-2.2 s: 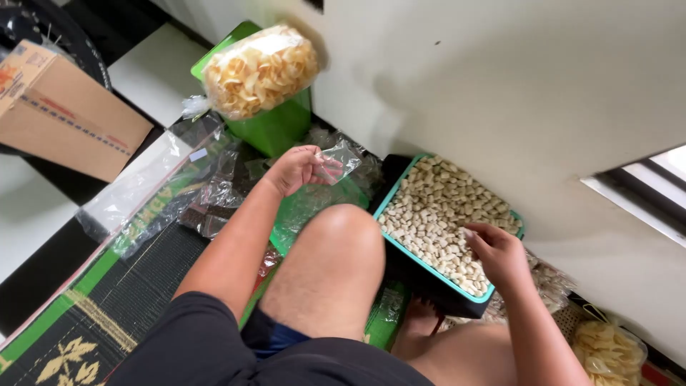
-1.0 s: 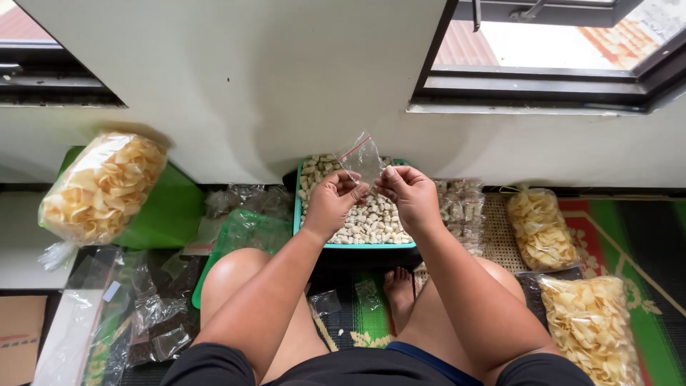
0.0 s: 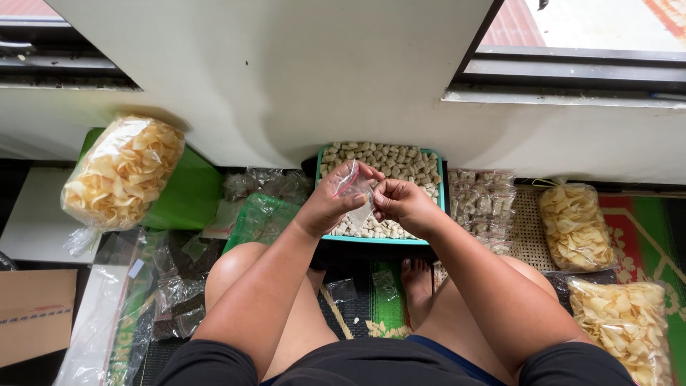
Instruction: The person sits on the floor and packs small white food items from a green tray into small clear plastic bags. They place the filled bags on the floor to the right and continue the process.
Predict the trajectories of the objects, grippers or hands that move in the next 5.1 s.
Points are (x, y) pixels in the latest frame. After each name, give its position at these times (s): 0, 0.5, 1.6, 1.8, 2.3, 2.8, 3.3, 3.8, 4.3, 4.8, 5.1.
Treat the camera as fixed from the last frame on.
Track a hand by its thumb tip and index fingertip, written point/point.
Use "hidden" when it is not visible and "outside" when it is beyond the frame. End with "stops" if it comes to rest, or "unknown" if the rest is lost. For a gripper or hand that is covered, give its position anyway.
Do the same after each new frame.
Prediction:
small clear zip bag: (355, 191) (355, 194) (324, 177) (331, 176) (324, 178) (339, 178) (368, 194) (368, 194) (353, 192) (339, 183) (335, 183)
small white food piece: hidden hidden hidden hidden hidden (368, 155) (369, 194) hidden hidden hidden hidden
left hand: (367, 197)/(370, 173) (368, 201)/(360, 185) (337, 183)/(332, 181) (345, 180)/(340, 178) (337, 181)/(332, 179) (349, 179)/(340, 179) (377, 197)/(367, 193) (366, 202)/(362, 199) (362, 188)/(357, 193) (356, 180)/(346, 182) (349, 180)/(340, 181)
right hand: (373, 196)/(374, 199) (376, 203)/(363, 196) (413, 172)/(413, 166) (396, 177)/(393, 171) (387, 169)/(385, 165) (372, 156)/(372, 156) (368, 195)/(368, 197) (356, 203)/(362, 206) (354, 191)/(355, 194) (392, 173)/(394, 169) (394, 175)/(398, 173)

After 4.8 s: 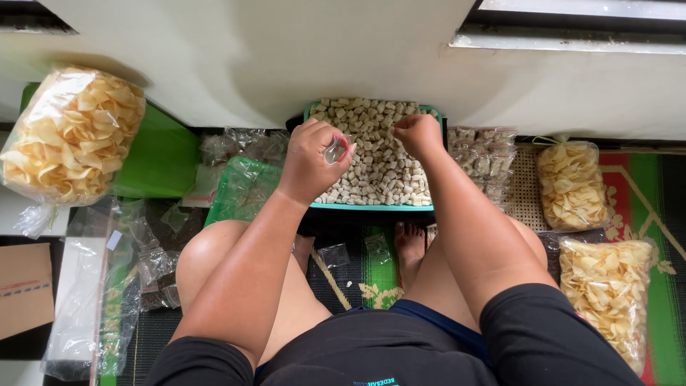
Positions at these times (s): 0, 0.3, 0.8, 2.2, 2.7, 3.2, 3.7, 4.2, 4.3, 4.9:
small clear zip bag: (334, 149) (329, 150) (314, 145) (365, 146) (371, 156) (366, 165) (358, 167) (359, 169) (359, 164) (360, 146)
small white food piece: hidden hidden hidden (398, 140) (373, 157) hidden hidden hidden hidden hidden
left hand: (354, 146)/(342, 148) (346, 145)/(335, 147) (333, 141)/(321, 143) (381, 145)/(371, 146) (389, 153)/(376, 154) (370, 164)/(367, 163) (358, 169)/(353, 167) (369, 178)/(357, 166) (377, 181)/(370, 153) (346, 128)/(353, 143)
right hand: (390, 133)/(392, 129) (391, 135)/(396, 132) (385, 136)/(391, 134) (400, 145)/(404, 130) (375, 157)/(381, 146) (359, 164)/(364, 166) (352, 171)/(359, 174) (359, 164)/(361, 173) (358, 165)/(354, 163) (358, 153)/(359, 144)

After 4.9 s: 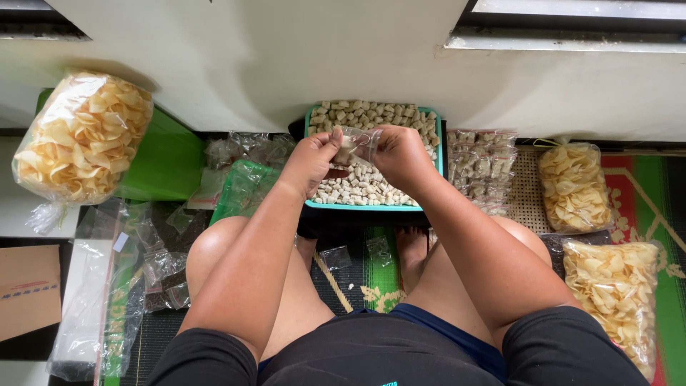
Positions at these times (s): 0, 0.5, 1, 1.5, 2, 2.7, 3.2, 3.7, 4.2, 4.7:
small clear zip bag: (356, 145) (358, 140) (354, 141) (356, 140) (357, 144) (354, 147) (361, 153) (352, 164) (338, 150) (346, 136)
left hand: (342, 128)/(349, 143) (345, 138)/(345, 139) (340, 130)/(341, 135) (355, 154)/(349, 130) (354, 151)/(346, 133) (351, 151)/(348, 135) (368, 173)/(367, 132) (359, 176)/(356, 156) (357, 151)/(342, 143) (364, 141)/(351, 127)
right hand: (354, 151)/(354, 143) (355, 141)/(357, 135) (353, 142)/(351, 137) (352, 141)/(353, 136) (351, 148)/(366, 151) (351, 154)/(353, 152) (359, 159)/(361, 159) (353, 174)/(351, 171) (439, 112)/(441, 110) (409, 138)/(414, 133)

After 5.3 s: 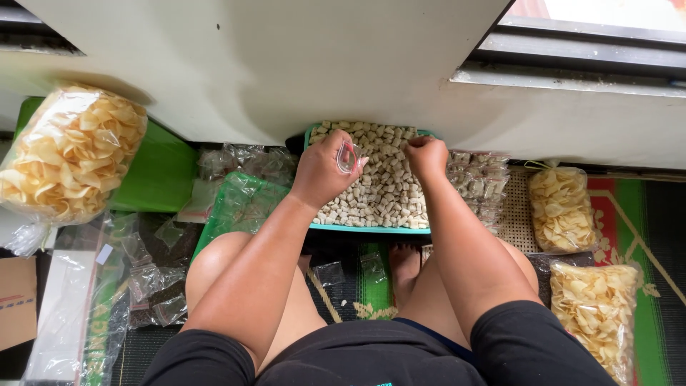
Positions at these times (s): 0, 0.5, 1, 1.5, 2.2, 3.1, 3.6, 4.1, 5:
small clear zip bag: (346, 158) (349, 170) (361, 191) (368, 194) (353, 183) (350, 174) (337, 173) (338, 173) (359, 189)
small white food piece: hidden (395, 152) (379, 185) hidden hidden hidden hidden hidden hidden
small white food piece: hidden hidden hidden hidden hidden hidden hidden (396, 140) (360, 187)
left hand: (362, 164)/(350, 151) (361, 177)/(350, 163) (374, 194)/(360, 181) (377, 198)/(366, 187) (363, 189)/(352, 178) (362, 178)/(351, 168) (352, 174)/(338, 165) (351, 177)/(338, 167) (373, 195)/(358, 183)
right hand: (404, 148)/(408, 144) (394, 156)/(398, 150) (381, 192)/(384, 181) (358, 197)/(362, 195) (408, 155)/(406, 153) (406, 162)/(407, 159) (404, 157)/(404, 157) (399, 147)/(404, 146) (365, 191)/(368, 187)

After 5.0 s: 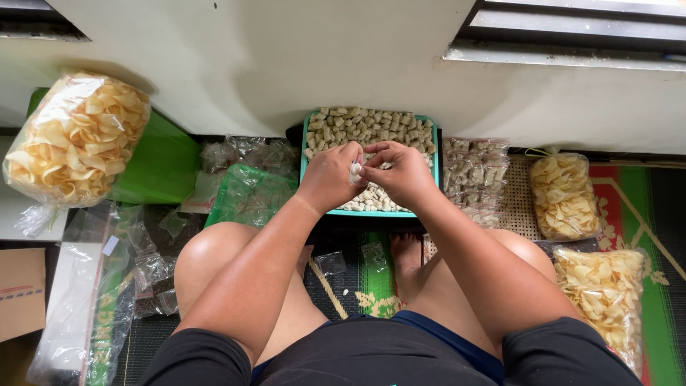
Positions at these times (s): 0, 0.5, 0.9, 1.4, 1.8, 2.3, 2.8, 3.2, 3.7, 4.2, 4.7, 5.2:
small clear zip bag: (356, 172) (360, 173) (348, 170) (338, 170) (343, 166) (337, 160) (334, 160) (344, 163) (356, 173) (355, 171) (345, 169) (354, 171)
small white food piece: hidden hidden hidden hidden hidden hidden (370, 135) (363, 150) hidden hidden hidden hidden
left hand: (369, 177)/(354, 165) (362, 180)/(359, 169) (352, 171)/(347, 166) (346, 173)/(339, 161) (353, 172)/(345, 156) (348, 166)/(339, 151) (343, 165)/(333, 155) (355, 174)/(342, 160) (363, 184)/(353, 165) (359, 181)/(353, 168) (354, 179)/(341, 165) (367, 180)/(353, 164)
right hand: (361, 173)/(365, 169) (354, 170)/(356, 177) (340, 167)/(340, 168) (401, 143)/(402, 139) (388, 154)/(395, 148) (385, 153)/(390, 150) (376, 134)/(380, 131) (365, 148)/(368, 140) (358, 170)/(356, 159) (355, 173)/(352, 168) (401, 144)/(398, 137) (391, 168)/(388, 158)

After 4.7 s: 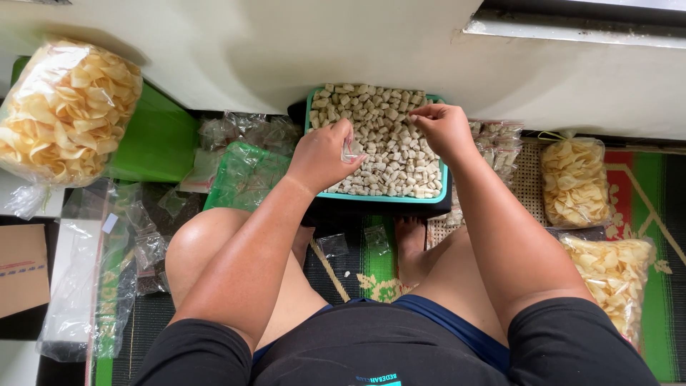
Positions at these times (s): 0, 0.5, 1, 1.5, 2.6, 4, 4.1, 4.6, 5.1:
small clear zip bag: (350, 149) (361, 152) (359, 157) (353, 155) (371, 157) stops
left hand: (360, 160)/(347, 145) (374, 162)/(360, 145) (372, 172)/(360, 153) (367, 170)/(353, 149) (381, 163)/(369, 153) (389, 168)/(386, 138) (387, 168)/(385, 140) (383, 157)/(380, 130) (382, 148)/(380, 139)
right hand: (411, 123)/(408, 115) (398, 147)/(395, 137) (401, 138)/(399, 139) (406, 135)/(403, 132) (367, 157)/(369, 151) (386, 156)/(386, 151) (387, 154)/(385, 150) (391, 148)/(391, 142) (395, 150)/(389, 145)

